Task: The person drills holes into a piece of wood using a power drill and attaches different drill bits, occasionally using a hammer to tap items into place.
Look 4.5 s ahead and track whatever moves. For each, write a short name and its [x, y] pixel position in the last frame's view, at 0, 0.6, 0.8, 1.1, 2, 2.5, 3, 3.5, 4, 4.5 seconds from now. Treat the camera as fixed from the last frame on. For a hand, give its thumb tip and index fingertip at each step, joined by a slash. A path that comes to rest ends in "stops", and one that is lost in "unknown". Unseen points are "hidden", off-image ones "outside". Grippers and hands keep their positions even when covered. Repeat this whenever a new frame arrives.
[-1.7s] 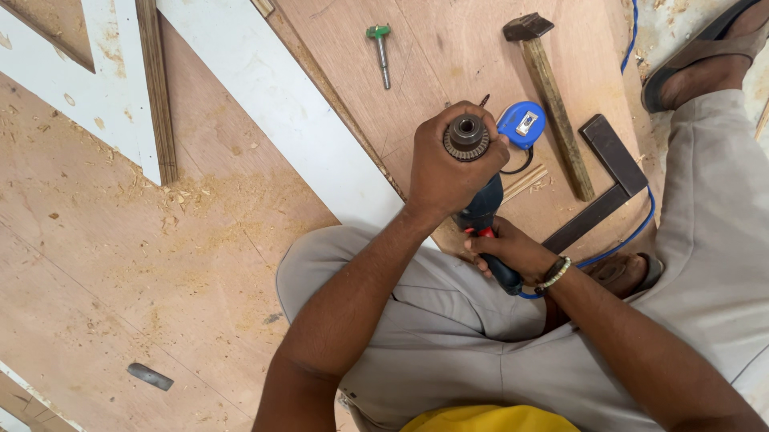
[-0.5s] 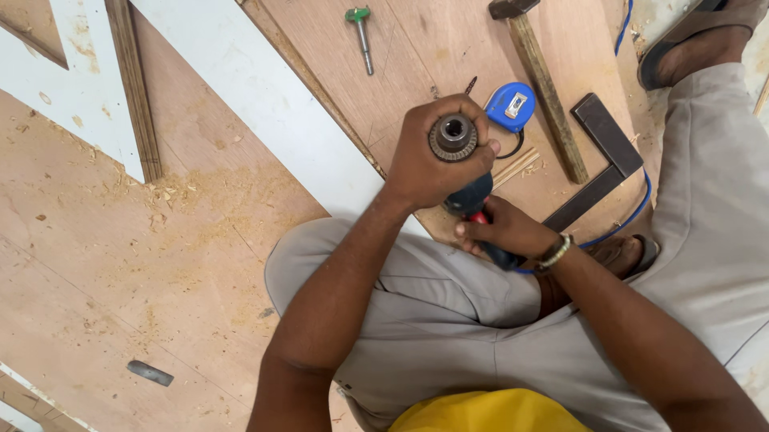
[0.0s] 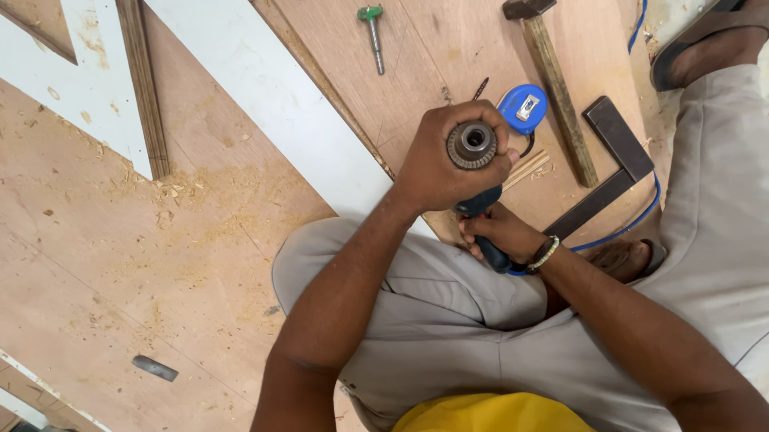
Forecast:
dark blue corded power drill: [479, 198] [480, 180] [473, 160] [470, 179] [465, 180] [473, 189] stops
left hand: [512, 160]/[498, 150] [495, 118]/[486, 111] [465, 82]/[449, 84] [495, 108]/[475, 91] [496, 110]/[477, 108] [523, 131]/[493, 126] [516, 120]/[492, 121] [512, 117]/[493, 120] [510, 118]/[493, 120] [516, 127]/[495, 129]
right hand: [459, 225]/[463, 223] [456, 219]/[458, 212] [464, 209]/[468, 206] [489, 214]/[462, 225] [488, 201]/[458, 216] [457, 231]/[459, 227] stops

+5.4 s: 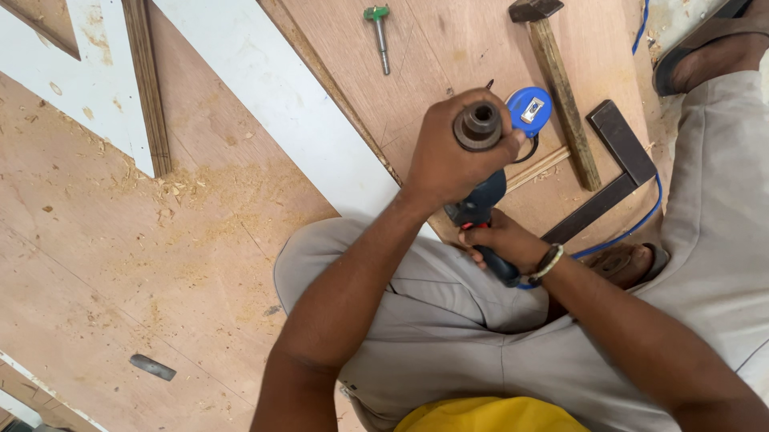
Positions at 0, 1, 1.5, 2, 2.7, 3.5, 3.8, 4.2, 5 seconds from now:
dark blue corded power drill: [482, 196] [477, 198] [472, 197] [474, 198] [465, 197] [461, 185] [462, 183] [464, 184] [470, 188]
left hand: [518, 139]/[504, 135] [514, 122]/[498, 119] [509, 126]/[495, 119] [509, 134]/[498, 127] [503, 119]/[489, 114] [486, 106]/[472, 106] [488, 103]/[475, 104] [488, 101]/[478, 104] [501, 112]/[488, 110]
right hand: [462, 237]/[466, 239] [467, 231]/[474, 197] [458, 242]/[457, 239] [455, 245]/[454, 241] [448, 244]/[448, 242] [482, 216]/[457, 224] [463, 238]/[458, 228] [462, 237]/[459, 231] [468, 234]/[476, 185]

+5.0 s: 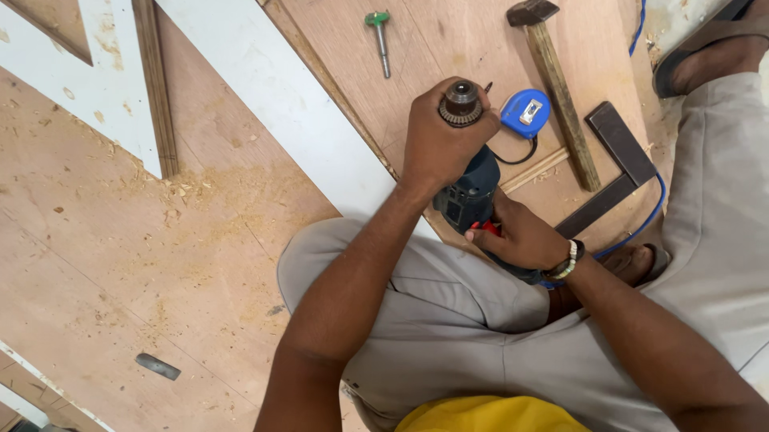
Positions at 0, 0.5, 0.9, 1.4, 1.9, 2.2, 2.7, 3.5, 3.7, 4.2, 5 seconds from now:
dark blue corded power drill: [469, 190] [468, 196] [466, 195] [465, 196] [453, 180] [456, 188] [458, 191] [468, 200] [481, 220] [499, 236] [489, 250]
left hand: [498, 115]/[485, 113] [501, 132]/[488, 127] [498, 130]/[487, 125] [499, 130]/[487, 124] [466, 98]/[459, 99] [474, 106]/[465, 106] [481, 110]/[471, 111] [501, 141]/[489, 133] [509, 182]/[499, 170] [521, 248]/[507, 234] [505, 263]/[500, 241]
right hand: [468, 235]/[475, 188] [459, 248]/[456, 247] [456, 248]/[461, 250] [454, 247]/[456, 248] [485, 214]/[449, 225] [477, 221]/[445, 231] [456, 246]/[451, 236] [469, 245]/[461, 249] [471, 245]/[465, 239] [464, 247]/[463, 235] [464, 248]/[463, 227]

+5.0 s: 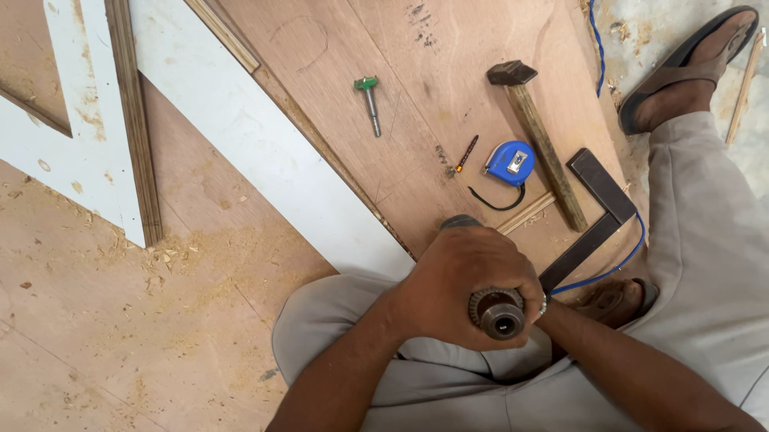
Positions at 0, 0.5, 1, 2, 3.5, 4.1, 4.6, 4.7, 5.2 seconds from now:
dark blue corded power drill: [495, 307] [487, 301] [463, 252] [471, 252] [437, 243] [437, 232] [447, 233] [453, 250] [465, 250]
left hand: [522, 336]/[516, 316] [524, 324]/[512, 307] [491, 219]/[477, 211] [504, 205]/[488, 202] [428, 190]/[417, 166] [428, 184]/[414, 187] [443, 169]/[432, 160] [449, 177]/[438, 170] [468, 173]/[457, 176]
right hand: [464, 298]/[462, 276] [459, 299]/[456, 271] [454, 284]/[460, 265] [461, 292]/[464, 288] [444, 280]/[434, 262] [449, 292]/[451, 293] [461, 275]/[462, 257] [488, 253]/[480, 237] [379, 120]/[403, 115]

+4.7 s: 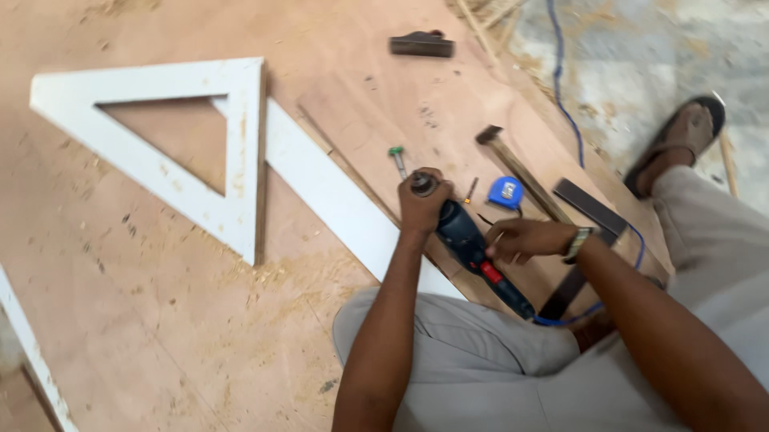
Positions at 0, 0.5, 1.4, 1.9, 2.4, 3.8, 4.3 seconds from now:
dark blue corded power drill: [461, 236] [463, 223] [473, 237] [468, 236] [465, 231] [474, 240] [448, 223]
left hand: [449, 183]/[442, 180] [458, 174]/[452, 177] [467, 187]/[458, 184] [470, 182]/[463, 181] [465, 176]/[457, 177] [481, 197]/[473, 194] [464, 205]/[455, 199]
right hand: [493, 245]/[489, 241] [406, 164]/[422, 163] [502, 249]/[478, 268] [489, 255]/[470, 275] [484, 260]/[471, 266] [499, 274]/[491, 263] [399, 169]/[412, 161]

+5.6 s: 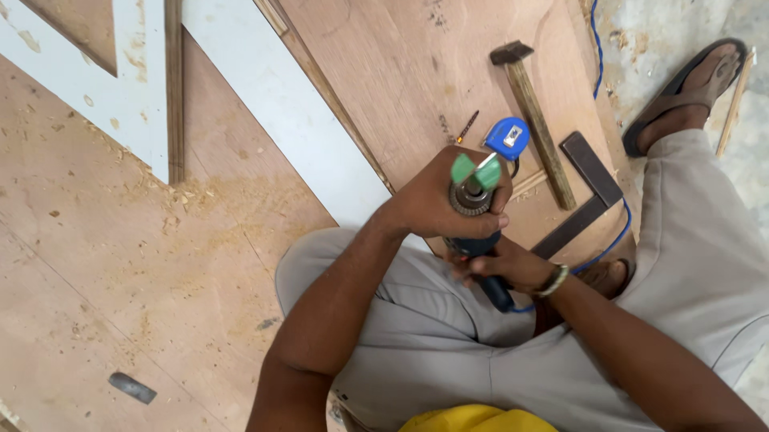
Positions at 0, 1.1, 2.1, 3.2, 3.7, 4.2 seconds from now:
dark blue corded power drill: [478, 244] [458, 204] [456, 201] stops
green-headed Forstner drill bit: [476, 175] [456, 107] [450, 100] [460, 95] [459, 74] [454, 72]
left hand: [500, 223]/[487, 208] [469, 116]/[474, 139] [472, 110]/[474, 128] [496, 134]/[480, 112] [496, 134]/[474, 130] [491, 127]/[471, 125]
right hand: [473, 261]/[456, 244] [452, 242]/[458, 239] [445, 247]/[453, 255] [446, 244]/[454, 256] stops

